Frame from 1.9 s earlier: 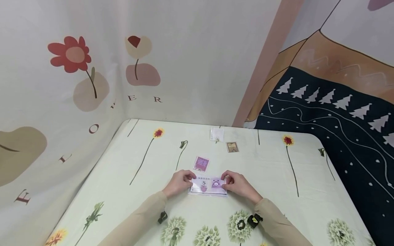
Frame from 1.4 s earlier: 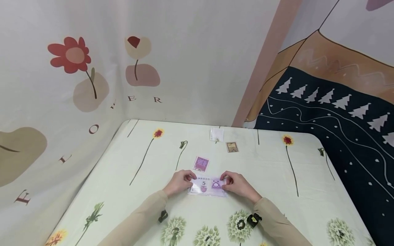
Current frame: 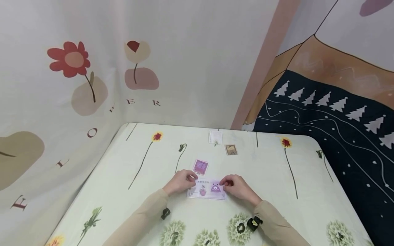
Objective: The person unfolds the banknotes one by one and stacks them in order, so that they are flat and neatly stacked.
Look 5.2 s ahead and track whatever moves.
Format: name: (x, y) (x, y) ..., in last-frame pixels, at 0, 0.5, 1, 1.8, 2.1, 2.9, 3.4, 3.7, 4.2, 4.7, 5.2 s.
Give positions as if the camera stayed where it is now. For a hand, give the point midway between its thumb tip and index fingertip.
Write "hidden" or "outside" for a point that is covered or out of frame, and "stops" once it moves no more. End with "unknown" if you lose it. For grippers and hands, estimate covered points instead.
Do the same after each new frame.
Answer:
white and grey banknote: (215, 138) (215, 138) (215, 138) (215, 138) (215, 137) (215, 140) (214, 141) (210, 144) (212, 149) (219, 158) (221, 164)
left hand: (190, 183) (198, 172) (198, 162) (198, 154) (200, 150) (201, 144) (205, 143) (204, 143) (204, 147) (212, 155) (212, 161)
right hand: (217, 188) (220, 170) (219, 152) (215, 142) (216, 140) (216, 146) (213, 147) (210, 150) (214, 150) (220, 152) (222, 159)

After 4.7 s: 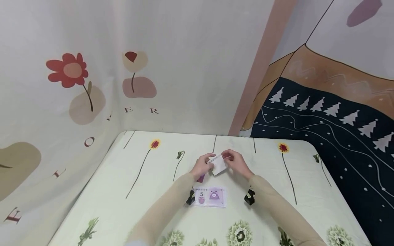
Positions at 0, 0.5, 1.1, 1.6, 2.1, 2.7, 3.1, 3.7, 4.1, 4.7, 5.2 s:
white and grey banknote: (217, 164) (219, 170) (220, 171) (220, 173) (219, 175) (219, 173) (218, 174) (217, 176) (214, 178) (210, 186) (208, 193)
left hand: (210, 161) (210, 167) (213, 172) (215, 168) (213, 169) (206, 167) (202, 169) (197, 171) (194, 174) (190, 182) (188, 190)
right hand: (218, 158) (220, 165) (217, 168) (215, 170) (216, 171) (223, 170) (225, 171) (227, 173) (225, 175) (221, 182) (218, 190)

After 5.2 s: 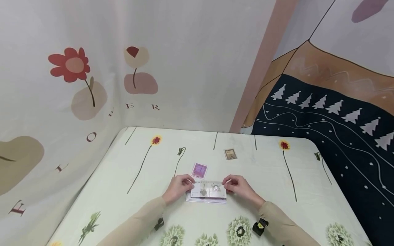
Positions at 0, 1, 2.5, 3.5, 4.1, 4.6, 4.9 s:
left hand: (189, 186) (188, 189) (186, 170) (188, 163) (192, 164) (193, 168) (193, 169)
right hand: (219, 186) (216, 191) (204, 173) (199, 168) stops

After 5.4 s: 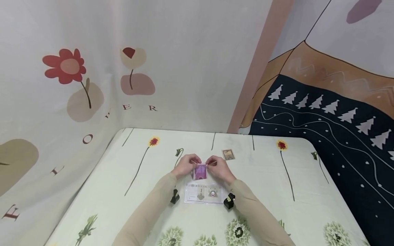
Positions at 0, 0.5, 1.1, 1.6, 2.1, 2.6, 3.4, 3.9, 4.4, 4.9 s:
dark purple banknote: (199, 172) (204, 171) (208, 169) (211, 167) (212, 165) (212, 166) (211, 168) (212, 171) (210, 177) (207, 186)
left hand: (193, 165) (199, 164) (201, 163) (204, 164) (201, 162) (199, 164) (194, 165) (192, 169) (190, 175) (187, 184)
right hand: (201, 166) (205, 166) (209, 168) (210, 167) (217, 162) (217, 164) (218, 169) (221, 170) (219, 176) (216, 186)

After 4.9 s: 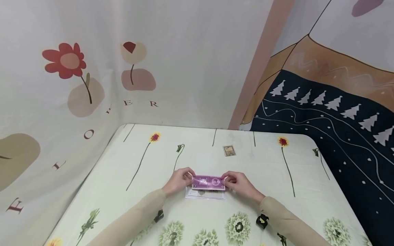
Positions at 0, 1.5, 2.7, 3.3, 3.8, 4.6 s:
left hand: (188, 180) (186, 187) (192, 176) (198, 167) (199, 162) (202, 157)
right hand: (216, 182) (212, 189) (217, 176) (222, 162) (225, 151) (224, 153)

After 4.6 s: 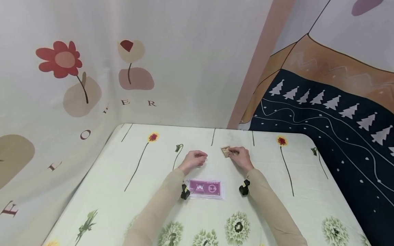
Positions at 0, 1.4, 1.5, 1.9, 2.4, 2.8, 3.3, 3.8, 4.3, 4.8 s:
brown banknote: (226, 152) (226, 154) (226, 154) (224, 154) (222, 155) (222, 158) (222, 158) (220, 161) (217, 165) (213, 167)
left hand: (201, 157) (217, 149) (216, 150) (215, 154) (215, 156) (216, 157) (215, 159) (210, 158) (204, 162) (194, 166)
right hand: (223, 153) (223, 153) (223, 154) (221, 155) (218, 154) (218, 154) (218, 155) (220, 154) (218, 161) (220, 165)

